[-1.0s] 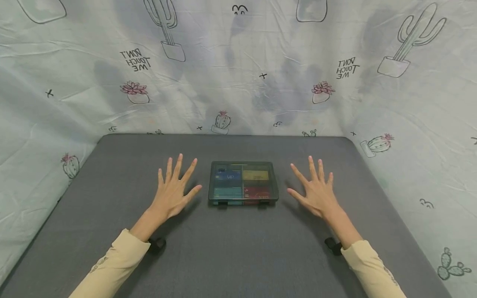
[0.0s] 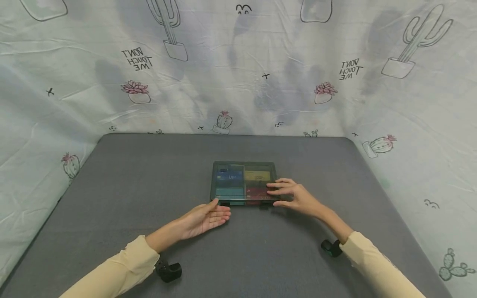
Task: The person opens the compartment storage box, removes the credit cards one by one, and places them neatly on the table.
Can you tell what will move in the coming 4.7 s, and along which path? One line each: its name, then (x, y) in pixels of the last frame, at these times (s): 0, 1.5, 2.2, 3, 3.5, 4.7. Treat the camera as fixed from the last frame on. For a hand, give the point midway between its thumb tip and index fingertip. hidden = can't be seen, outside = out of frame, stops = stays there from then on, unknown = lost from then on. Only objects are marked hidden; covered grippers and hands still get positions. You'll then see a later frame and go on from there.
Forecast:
left hand: (220, 205) (227, 210) (241, 206) (268, 205) (271, 203) (260, 220)

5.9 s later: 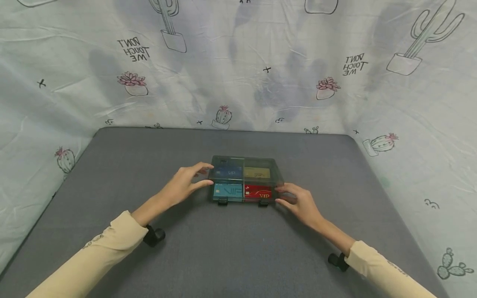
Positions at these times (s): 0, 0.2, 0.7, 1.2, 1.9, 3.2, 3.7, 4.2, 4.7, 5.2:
translucent dark compartment storage box: (244, 178) (244, 177) (245, 171) (246, 163) (244, 164) (243, 168) stops
left hand: (210, 176) (210, 171) (210, 141) (214, 133) (214, 143) (211, 148) (203, 158) (204, 175) (207, 186) (215, 190)

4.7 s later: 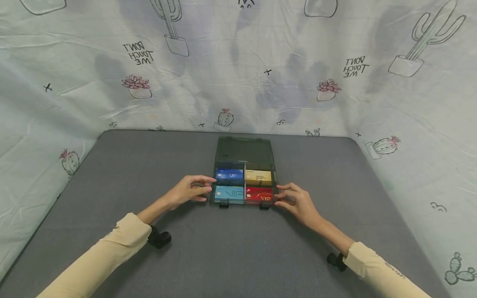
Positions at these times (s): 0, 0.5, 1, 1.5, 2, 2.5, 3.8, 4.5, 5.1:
light blue VIP card: (230, 193) (230, 193) (230, 193) (230, 192) (230, 192) (230, 194) (220, 185) (200, 175) (189, 171)
left hand: (209, 188) (217, 192) (224, 193) (224, 192) (222, 191) (222, 193) (210, 186) (190, 175) (178, 170)

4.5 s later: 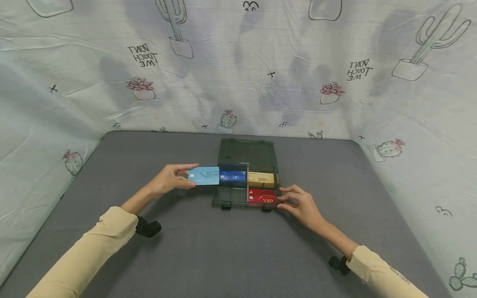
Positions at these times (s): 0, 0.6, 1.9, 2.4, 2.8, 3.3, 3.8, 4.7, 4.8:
light blue VIP card: (203, 175) (192, 172) (191, 153) (192, 155) (193, 156) (196, 154) stops
left hand: (193, 176) (181, 171) (181, 153) (183, 154) (184, 155) (186, 155) (186, 154) (194, 152) (198, 153)

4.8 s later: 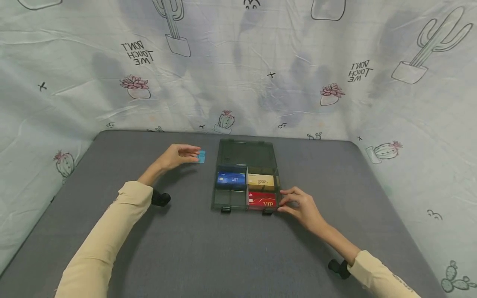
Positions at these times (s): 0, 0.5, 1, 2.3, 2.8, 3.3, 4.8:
left hand: (195, 155) (209, 166) (216, 175) (225, 175) (224, 174) (226, 176) (216, 171)

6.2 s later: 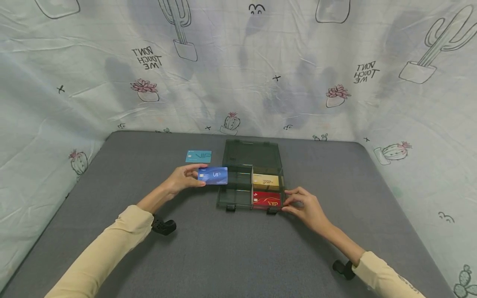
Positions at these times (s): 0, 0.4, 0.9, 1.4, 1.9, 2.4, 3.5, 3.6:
dark blue VIP card: (213, 175) (209, 176) (203, 176) (198, 178) (195, 180) (195, 178) stops
left hand: (203, 175) (198, 176) (192, 176) (186, 178) (183, 179) (185, 177) (188, 175) (189, 175)

